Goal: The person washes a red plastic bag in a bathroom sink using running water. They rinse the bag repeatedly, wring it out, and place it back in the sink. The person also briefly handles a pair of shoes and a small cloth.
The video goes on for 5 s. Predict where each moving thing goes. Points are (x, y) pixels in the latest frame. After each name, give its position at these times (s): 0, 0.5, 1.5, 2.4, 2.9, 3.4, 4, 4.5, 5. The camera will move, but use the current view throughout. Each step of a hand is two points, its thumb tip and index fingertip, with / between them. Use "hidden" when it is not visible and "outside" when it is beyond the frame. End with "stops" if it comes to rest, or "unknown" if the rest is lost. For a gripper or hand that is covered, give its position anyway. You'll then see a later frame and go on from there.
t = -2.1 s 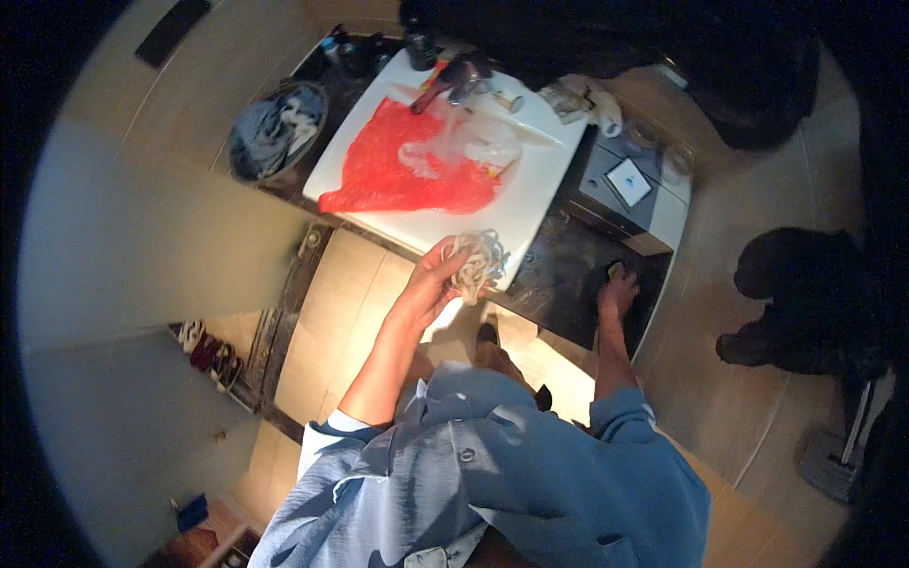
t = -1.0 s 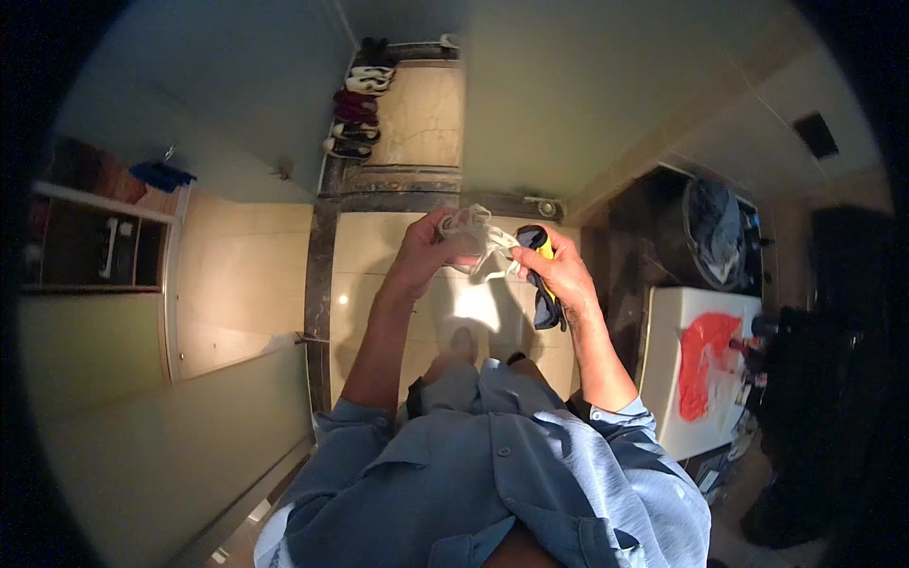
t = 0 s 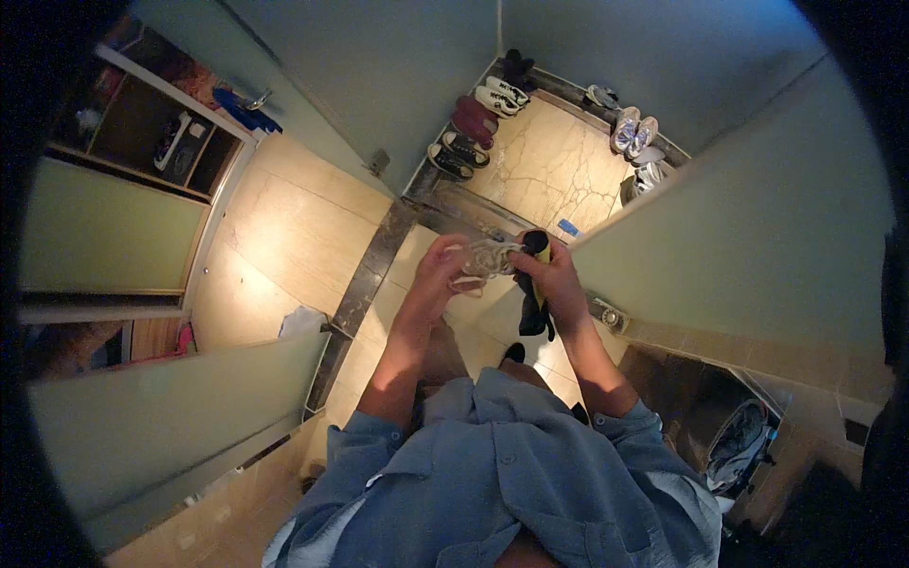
bundle of white shoelaces: (487, 260) (425, 179) (445, 151) (451, 140) (451, 140) hidden hidden hidden hidden
dark gray and yellow cloth: (534, 284) (460, 199) (467, 153) (454, 152) (459, 147) (517, 288) (573, 525) outside outside
left hand: (466, 251)/(468, 239) (416, 189)/(418, 181) (441, 156)/(438, 155) (449, 146)/(446, 149) (444, 154)/(445, 138) (493, 262)/(511, 252) (596, 515)/(603, 512) outside outside
right hand: (513, 260)/(519, 248) (446, 181)/(453, 177) (462, 141)/(468, 135) (464, 140)/(465, 135) (474, 149)/(487, 137) (544, 313)/(547, 311) (575, 553)/(579, 551) outside outside

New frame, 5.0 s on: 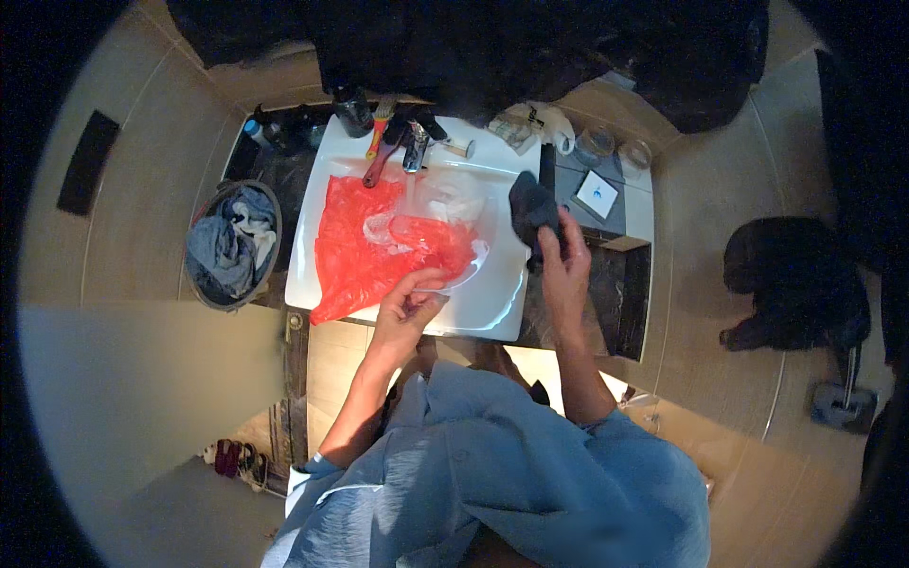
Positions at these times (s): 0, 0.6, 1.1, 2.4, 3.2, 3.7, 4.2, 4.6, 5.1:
dark gray and yellow cloth: (534, 214) (542, 182) stops
white plastic bag with colorful print: (438, 206) (438, 206) (411, 230) (409, 227) (435, 257) (438, 258) (436, 246) (422, 239) (425, 242)
left hand: (442, 304)/(443, 278) (429, 274)/(409, 239) (432, 279)/(413, 247) (364, 247)/(351, 245) (434, 286)/(408, 244) (435, 221)/(415, 215) (400, 211)/(402, 224) (342, 222)/(347, 231) (353, 221)/(344, 219)
right hand: (544, 234)/(552, 212) (477, 209)/(473, 183) (438, 233)/(424, 216) (470, 217)/(458, 212) (438, 245)/(425, 230) (456, 234)/(461, 222) (459, 210)/(462, 197) (470, 180)/(469, 182) (471, 184)/(474, 185)

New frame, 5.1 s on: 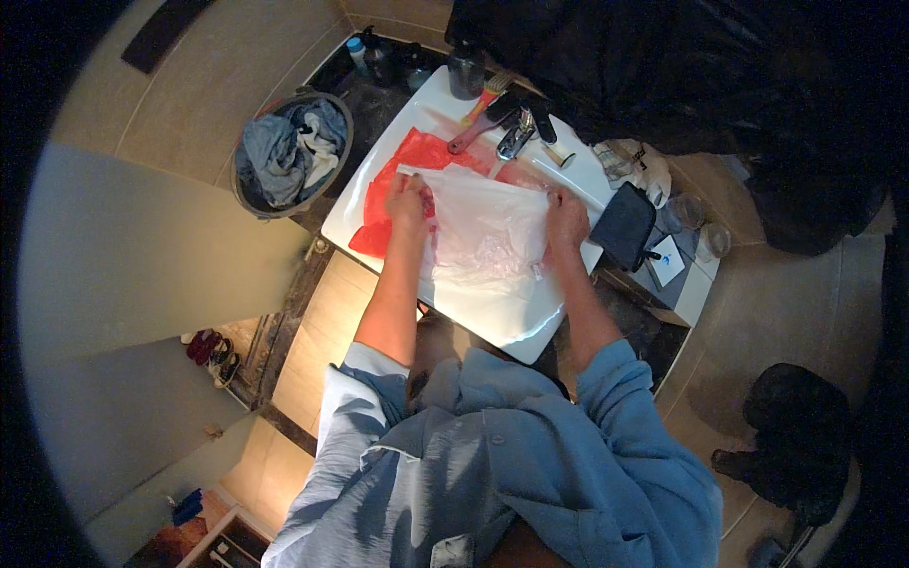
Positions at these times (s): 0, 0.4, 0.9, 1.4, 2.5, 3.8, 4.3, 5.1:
white plastic bag with colorful print: (486, 227) (489, 227) (490, 232) (491, 227) (463, 217) (489, 239) (492, 222) (497, 256)
left hand: (425, 177)/(417, 171) (446, 199)/(409, 171) (458, 234)/(441, 202) (458, 236)/(450, 201) (395, 206)/(407, 192) (435, 191)/(432, 189) (434, 176)/(434, 178) (442, 297)/(442, 295)
right hand: (554, 193)/(557, 195) (563, 195)/(563, 199) (528, 261)/(538, 242) (539, 253)/(544, 242) (558, 202)/(554, 194) (533, 203)/(540, 195) (563, 192)/(572, 191) (589, 285)/(590, 281)

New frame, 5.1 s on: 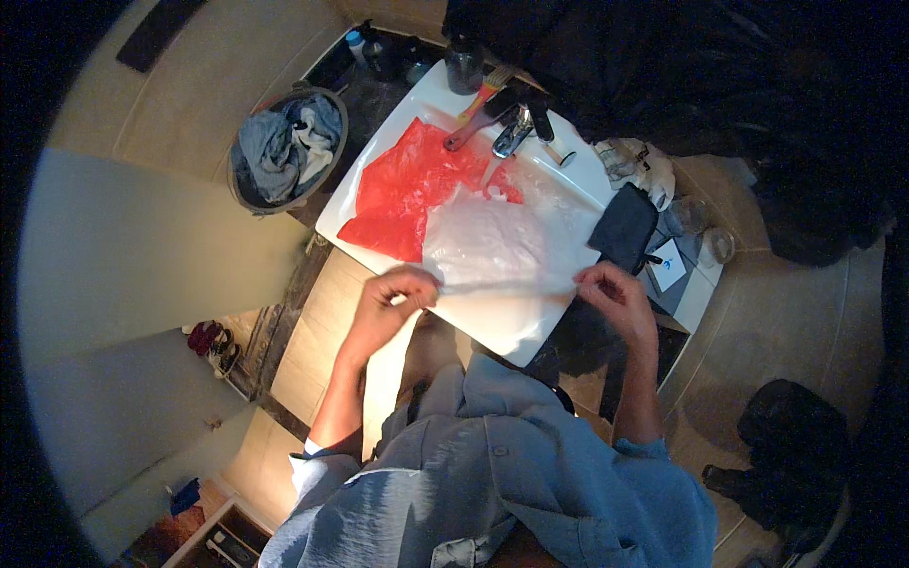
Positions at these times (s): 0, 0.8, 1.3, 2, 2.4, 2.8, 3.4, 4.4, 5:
white plastic bag with colorful print: (490, 256) (496, 283) (489, 286) (503, 277) (488, 279) (485, 279) (484, 280) (489, 280) (477, 268)
left hand: (432, 297)/(433, 295) (452, 344)/(451, 346) (452, 352)/(455, 351) (461, 354)/(465, 349) (425, 220)/(425, 207) (442, 203)/(441, 195) (447, 216)/(442, 209) (457, 237)/(435, 206) (459, 328)/(448, 320)
right hand: (585, 288)/(586, 283) (502, 212)/(505, 201) (471, 197)/(486, 193) (444, 151)/(448, 145) (460, 168)/(451, 155) (454, 193)/(452, 171) (464, 207)/(457, 192) (446, 181)/(452, 192) (443, 156)/(434, 152)

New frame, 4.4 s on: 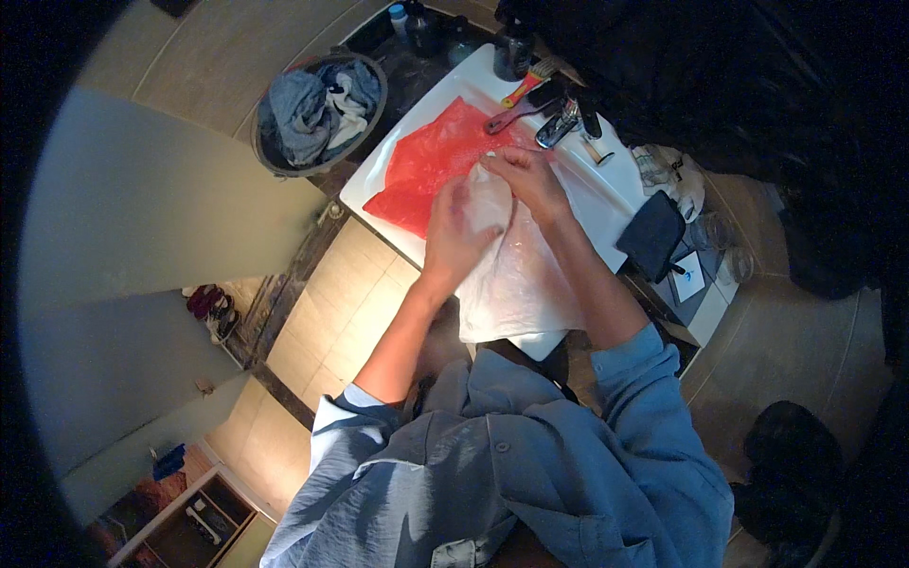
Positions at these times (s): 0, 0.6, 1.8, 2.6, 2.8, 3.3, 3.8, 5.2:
white plastic bag with colorful print: (517, 270) (502, 257) (447, 244) (450, 240) (452, 241) (465, 241) (481, 254) (466, 265)
left hand: (490, 222)/(471, 187) (476, 316)/(466, 307) (368, 215)/(373, 223) (419, 295)/(427, 305) (426, 300)/(432, 311) (437, 308)/(441, 315) (470, 323)/(463, 334) (383, 252)/(391, 251)
right hand: (484, 164)/(488, 176) (482, 139)/(472, 134) (545, 170)/(551, 164) (577, 202)/(575, 188) (582, 209)/(578, 198) (593, 208)/(592, 199) (616, 224)/(604, 217) (505, 212)/(516, 203)

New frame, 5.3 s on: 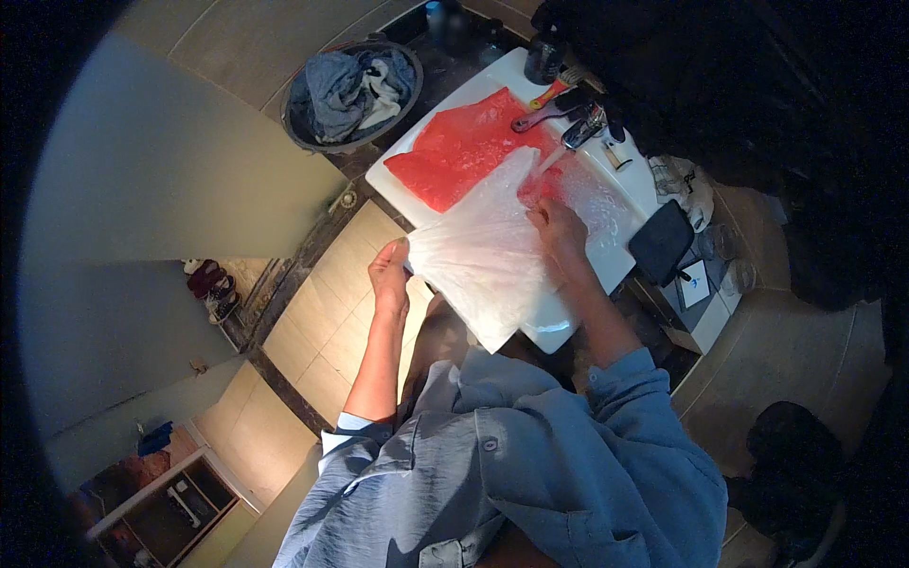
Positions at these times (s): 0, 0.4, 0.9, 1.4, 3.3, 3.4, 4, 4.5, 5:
white plastic bag with colorful print: (483, 258) (514, 292) (513, 274) stops
red plastic bag: (459, 148) (459, 148) (489, 166) (497, 165) (621, 121) (621, 120) (652, 113) (611, 87) (464, 76)
left hand: (403, 240)/(411, 240) (491, 265)/(502, 259) (436, 194)/(417, 145) (438, 169)/(439, 156) (528, 15)/(525, 6) (532, 10)/(529, 0) (588, 13)/outside (581, 127)/(594, 33) (444, 54)/(437, 37)
right hand: (529, 218)/(540, 216) (502, 221)/(503, 204) (542, 220)/(542, 190) (549, 189)/(547, 182) (738, 214)/(740, 203) (742, 215)/(743, 204) (769, 222)/(775, 212) (648, 103)/(656, 85) (543, 163)/(543, 159)

